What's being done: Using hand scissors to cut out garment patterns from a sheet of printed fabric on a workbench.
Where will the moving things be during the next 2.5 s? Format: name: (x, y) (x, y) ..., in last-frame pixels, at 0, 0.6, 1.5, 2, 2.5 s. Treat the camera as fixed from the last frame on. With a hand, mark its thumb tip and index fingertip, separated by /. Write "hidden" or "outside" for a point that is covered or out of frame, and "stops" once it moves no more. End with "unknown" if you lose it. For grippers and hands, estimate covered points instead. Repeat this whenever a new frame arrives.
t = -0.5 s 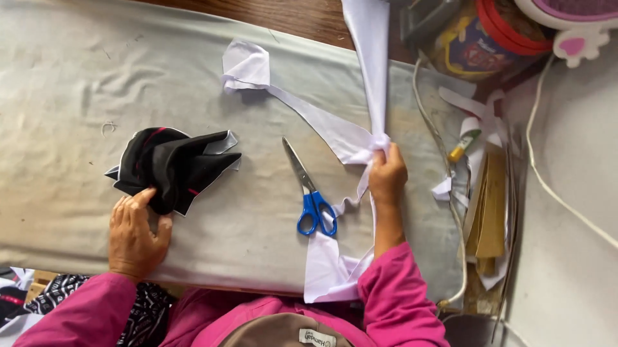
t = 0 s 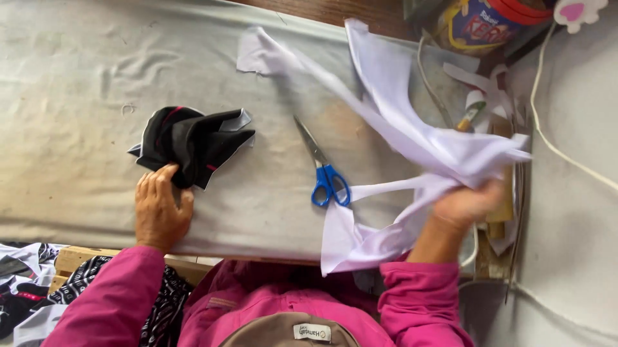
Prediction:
white fabric scrap: (439, 164) (395, 235) hidden hidden hidden
black cut fabric piece with pink stripe: (191, 144) (191, 144) (51, 202) outside hidden
black fabric with white lettering: (159, 299) (159, 299) (159, 299) (116, 312) (43, 339)
left hand: (185, 192)/(175, 167) (183, 200)/(169, 177) outside (53, 305)/(18, 306) outside
right hand: (497, 170)/(490, 139) (402, 215)/(402, 212) (320, 203)/(339, 191) (318, 206)/(337, 191) (309, 207)/(322, 183)

